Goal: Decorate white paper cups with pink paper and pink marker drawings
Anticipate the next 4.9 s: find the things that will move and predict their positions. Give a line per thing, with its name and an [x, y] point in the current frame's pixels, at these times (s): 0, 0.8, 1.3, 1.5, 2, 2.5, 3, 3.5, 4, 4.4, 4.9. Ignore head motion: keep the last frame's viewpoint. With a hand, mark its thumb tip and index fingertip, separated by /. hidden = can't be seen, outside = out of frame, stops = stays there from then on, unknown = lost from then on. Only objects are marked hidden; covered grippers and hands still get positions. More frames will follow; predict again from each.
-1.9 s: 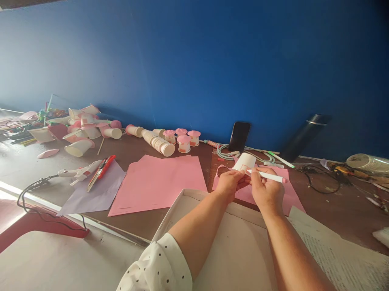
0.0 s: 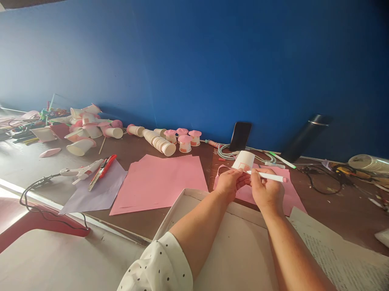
left hand: [242, 168]/[246, 170] [244, 168]/[247, 171] [246, 169]/[249, 172] [246, 169]/[250, 172] [248, 169]/[251, 173] [250, 169]/[252, 174] [249, 170]/[253, 174] [248, 171]/[252, 174] [249, 169]/[251, 174] [247, 170]/[251, 173] [248, 169]/[252, 171]

